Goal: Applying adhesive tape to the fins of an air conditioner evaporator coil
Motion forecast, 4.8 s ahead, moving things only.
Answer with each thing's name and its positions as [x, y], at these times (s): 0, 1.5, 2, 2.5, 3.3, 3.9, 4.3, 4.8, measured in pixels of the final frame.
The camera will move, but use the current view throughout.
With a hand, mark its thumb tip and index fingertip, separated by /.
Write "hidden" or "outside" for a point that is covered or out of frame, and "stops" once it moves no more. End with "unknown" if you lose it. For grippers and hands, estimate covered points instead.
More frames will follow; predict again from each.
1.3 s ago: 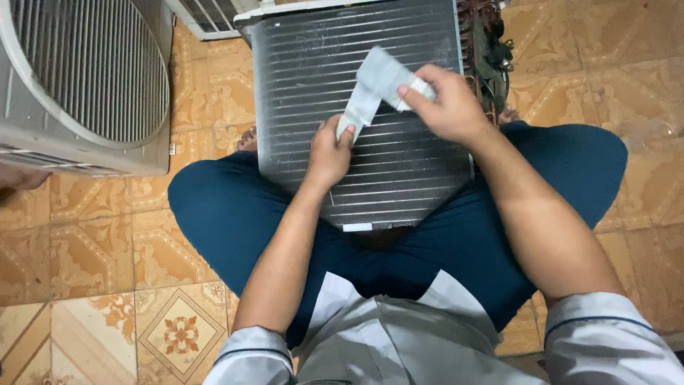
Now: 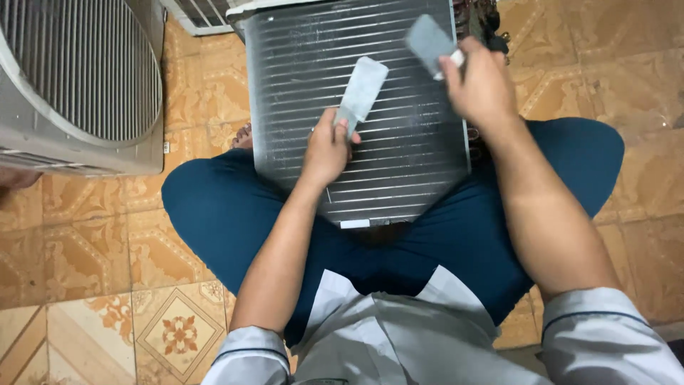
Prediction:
narrow silver-grey strip: [360, 94] [372, 143] [377, 149] [378, 147] [380, 145] [376, 135] [378, 143] [379, 142]
wide silver-grey strip: [433, 47] [403, 139] stops
left hand: [341, 121]/[350, 114] [361, 161]/[358, 164] [373, 166]/[363, 159] [372, 164]/[363, 154] [371, 167]/[364, 153] [369, 160]/[361, 144] [365, 163]/[362, 152] [368, 163]/[362, 151]
right hand: [450, 63]/[459, 56] [415, 139]/[425, 142] [419, 144]/[427, 153] [419, 145]/[421, 155] [421, 145]/[424, 156] [428, 141]/[430, 145] [424, 141]/[428, 143] [422, 140]/[428, 145]

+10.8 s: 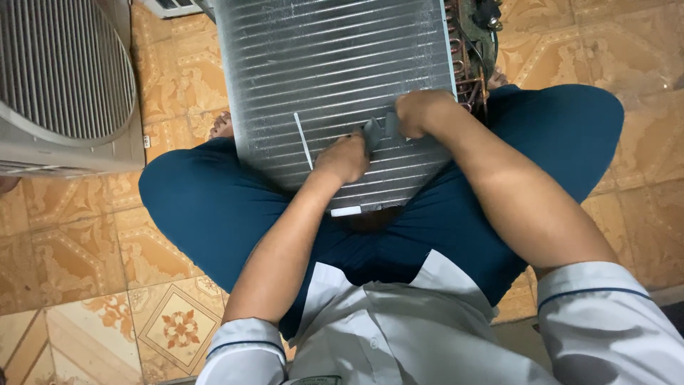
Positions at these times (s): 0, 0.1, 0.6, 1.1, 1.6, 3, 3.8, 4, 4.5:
narrow silver-grey strip: [371, 135] [371, 134] [370, 133] [358, 131] [363, 135] [391, 137] [365, 121] [362, 122] [374, 126]
wide silver-grey strip: [393, 124] [393, 125] [391, 124] [398, 128] [398, 122] [427, 129] stops
left hand: [360, 155]/[354, 142] [361, 153]/[354, 139] [359, 154]/[352, 139] [359, 160]/[348, 143] [352, 160]/[347, 145] [383, 158]/[381, 134] [355, 142]/[357, 129] [357, 145]/[354, 130] [366, 146]/[367, 130]
right hand: [416, 123]/[420, 129] [418, 128]/[420, 131] [417, 124]/[417, 130] [419, 129]/[421, 133] [423, 129]/[425, 135] [445, 145]/[457, 130] [440, 145]/[447, 125] [435, 147]/[448, 125] [446, 140]/[452, 122]

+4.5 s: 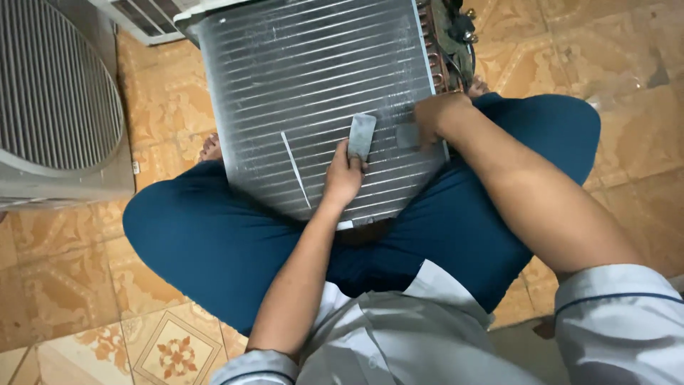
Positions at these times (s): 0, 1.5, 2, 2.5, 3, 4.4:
narrow silver-grey strip: [360, 138] [362, 134] [367, 133] [372, 138] [372, 139] [377, 134]
wide silver-grey strip: [409, 135] [404, 134] [395, 137] [395, 138] [396, 135] [398, 126]
left hand: [353, 158]/[354, 142] [358, 149]/[364, 122] [362, 153]/[368, 148] [366, 158]/[373, 155] [369, 161]/[372, 159] [372, 161]/[374, 158]
right hand: [431, 148]/[436, 130] [424, 132]/[427, 136] [416, 148]/[423, 145] [414, 148]/[423, 145] [417, 147]/[422, 139] [423, 138]/[422, 125]

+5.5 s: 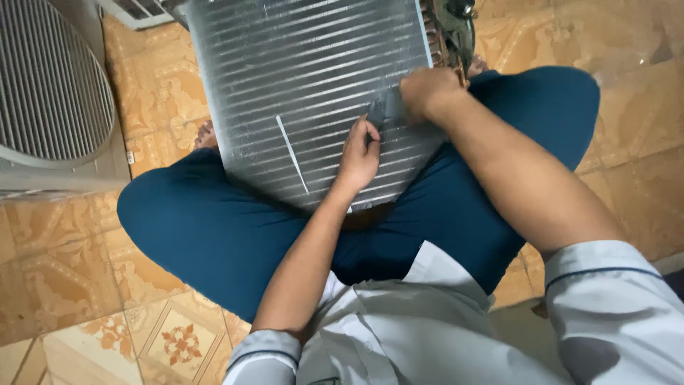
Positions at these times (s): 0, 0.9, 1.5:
right hand: [419, 116]/[419, 101] [413, 103]/[416, 103] [412, 112]/[414, 101]

